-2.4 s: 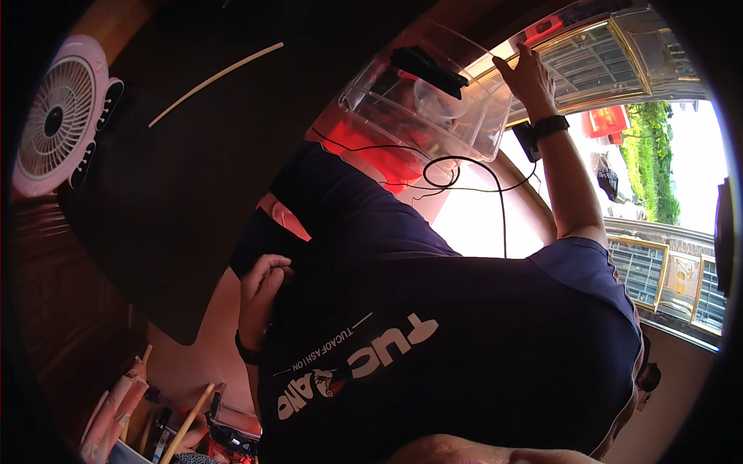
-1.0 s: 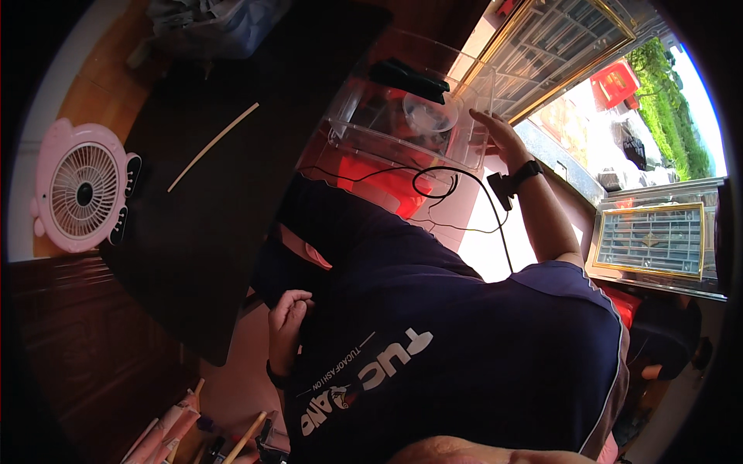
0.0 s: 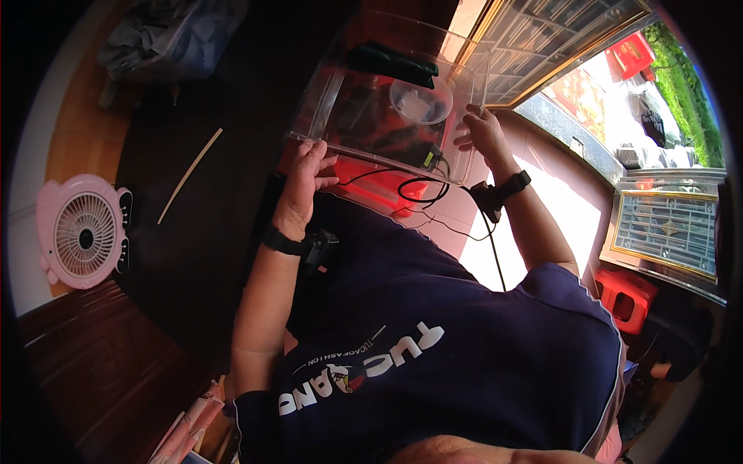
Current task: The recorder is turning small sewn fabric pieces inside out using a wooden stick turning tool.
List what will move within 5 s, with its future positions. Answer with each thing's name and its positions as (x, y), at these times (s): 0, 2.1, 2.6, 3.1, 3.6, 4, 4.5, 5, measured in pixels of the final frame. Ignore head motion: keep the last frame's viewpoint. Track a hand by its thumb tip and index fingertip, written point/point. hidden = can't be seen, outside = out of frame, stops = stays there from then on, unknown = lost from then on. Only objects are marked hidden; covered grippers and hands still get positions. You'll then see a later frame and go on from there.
blue-grey and teal sewn fabric piece: hidden (124, 241) (148, 257) (154, 255) (146, 247) (151, 256) (158, 259) (156, 260)
clear plastic bin with dark green fabric on its rim: (389, 102) (316, 112) stops
left hand: (317, 144)/(316, 135) (123, 260)/(119, 240) (144, 258)/(146, 256) (147, 256)/(151, 249) (157, 259)/(151, 237) (144, 263)/(148, 254) (153, 255)/(154, 258) (149, 263)/(155, 262)
right hand: (464, 117)/(465, 108) (101, 226)/(104, 222) (133, 247)/(135, 244) (133, 233)/(134, 223) (150, 248)/(150, 236) (145, 248)/(148, 250) (144, 253)/(149, 252) (149, 257)/(152, 256)

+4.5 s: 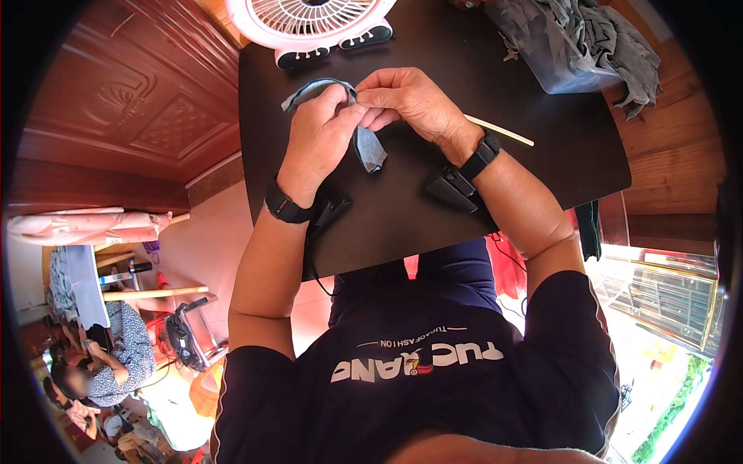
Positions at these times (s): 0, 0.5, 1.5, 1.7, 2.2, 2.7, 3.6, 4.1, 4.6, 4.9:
blue-grey and teal sewn fabric piece: (356, 116) (354, 114) (340, 103) (332, 93) (340, 96) (322, 114) (348, 84) (344, 89) (338, 83) (338, 92)
left hand: (361, 108)/(348, 108) (344, 105)/(346, 112) (330, 103)/(335, 109) (333, 103)/(338, 109) (323, 84)/(343, 77) (301, 80)/(312, 76) (352, 120)/(355, 121) (376, 125)/(374, 125) (338, 100)/(355, 85) (342, 113)/(357, 107)
right hand: (360, 94)/(354, 98) (356, 103)/(352, 105) (351, 116)/(346, 97) (348, 122)/(347, 98) (356, 90)/(348, 80) (342, 121)/(320, 105) (379, 103)/(351, 67) (341, 133)/(328, 111) (356, 107)/(341, 120) (346, 123)/(333, 116)

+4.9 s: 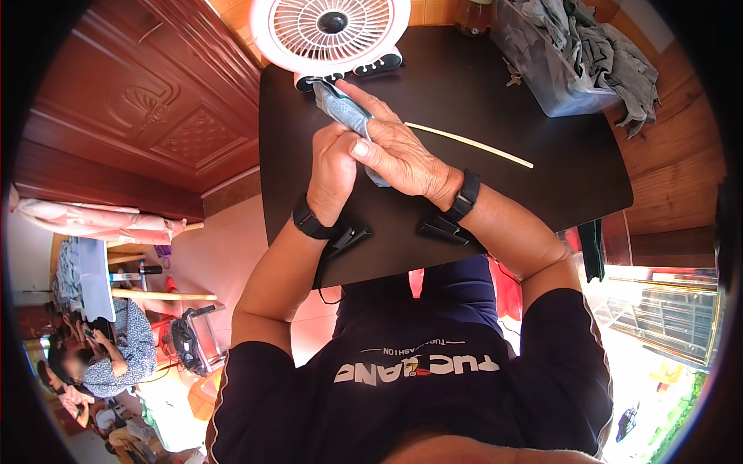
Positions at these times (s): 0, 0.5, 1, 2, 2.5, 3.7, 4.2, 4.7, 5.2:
blue-grey and teal sewn fabric piece: (351, 116) (380, 106) (366, 124) (371, 135) (371, 134) (366, 112) (343, 126) (333, 134) (368, 76)
left hand: (354, 136)/(368, 131) (340, 114)/(351, 103) (342, 118)/(347, 124) (352, 130)/(364, 127) (342, 121)/(352, 117) (317, 102)/(337, 97) (302, 116)/(311, 112) (299, 118)/(306, 107) (359, 118)/(363, 115)
right hand: (356, 144)/(346, 138) (366, 108)/(353, 92) (357, 132)/(342, 129) (367, 160)/(352, 142) (373, 123)/(376, 124) (371, 109)/(381, 106) (364, 137)/(362, 128) (367, 150)/(343, 136) (361, 123)/(360, 82)

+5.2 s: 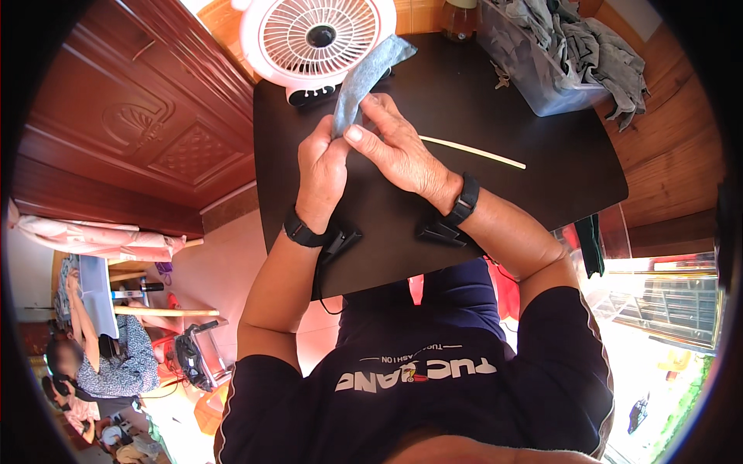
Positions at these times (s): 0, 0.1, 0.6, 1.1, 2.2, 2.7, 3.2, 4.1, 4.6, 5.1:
blue-grey and teal sewn fabric piece: (358, 86) (356, 89) (324, 115) (347, 109) (345, 126) (348, 123) (351, 104) (347, 129) (368, 127) (363, 146)
left hand: (350, 128)/(354, 125) (355, 134)/(360, 136) (365, 153)/(371, 154) (369, 158)/(374, 157) (347, 146)/(358, 147) (350, 143)/(362, 141) (360, 137)/(349, 140) (378, 137)/(381, 137) (348, 126)/(359, 112) (338, 142)/(359, 122)
right hand: (352, 133)/(350, 93) (355, 132)/(352, 97) (349, 161)/(329, 118) (359, 129)/(338, 100) (349, 158)/(330, 122) (336, 167)/(337, 117) (366, 164)/(351, 109) (349, 139)/(327, 117) (359, 118)/(342, 123) (351, 149)/(353, 154)

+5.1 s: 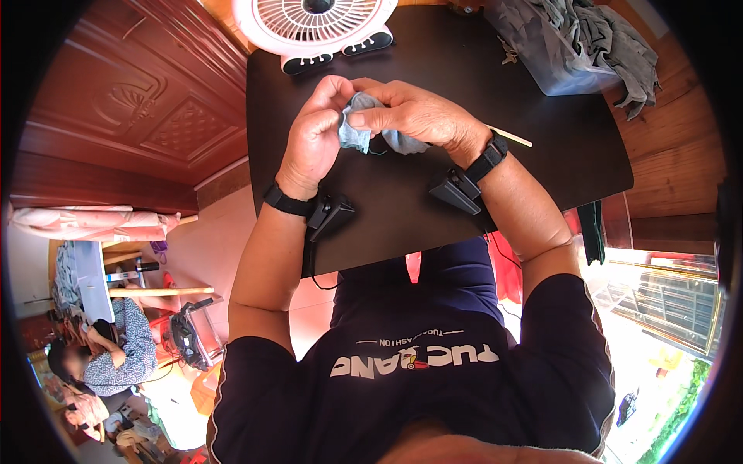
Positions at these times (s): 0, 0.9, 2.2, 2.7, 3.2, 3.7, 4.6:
blue-grey and teal sewn fabric piece: (361, 116) (365, 132) (369, 122) (359, 124) (350, 116) (353, 102) (363, 97)
left hand: (334, 112)/(357, 90) (340, 116)/(352, 107) (353, 105)/(352, 96) (349, 103)/(346, 100) (342, 95)/(344, 98) (344, 96)/(345, 98) (350, 95)/(357, 97)
right hand: (348, 118)/(349, 124) (358, 145)/(352, 138) (365, 89)/(371, 87) (357, 94)/(349, 93) (353, 99)/(356, 92) (364, 95)/(348, 68) (371, 81)/(365, 70)

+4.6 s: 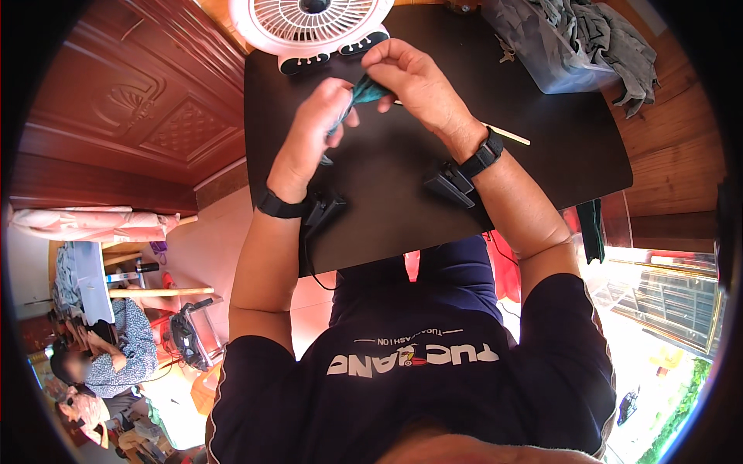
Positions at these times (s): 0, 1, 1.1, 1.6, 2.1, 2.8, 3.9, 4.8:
blue-grey and teal sewn fabric piece: (358, 96) (347, 88) (335, 88) (310, 78) (299, 93) (356, 97) (322, 75) (307, 101)
left hand: (345, 95)/(352, 96) (316, 108)/(326, 109) (296, 100)/(313, 98) (281, 85)/(322, 67) (312, 95)/(318, 83) (348, 121)/(345, 116) (350, 111)/(317, 55) (282, 98)/(267, 76)
right hand: (365, 80)/(360, 69) (373, 68)/(372, 68) (369, 80)/(368, 76) (353, 94)/(356, 88) (342, 121)/(340, 111) (361, 74)/(367, 79) (341, 100)/(329, 82) (337, 119)/(326, 107)

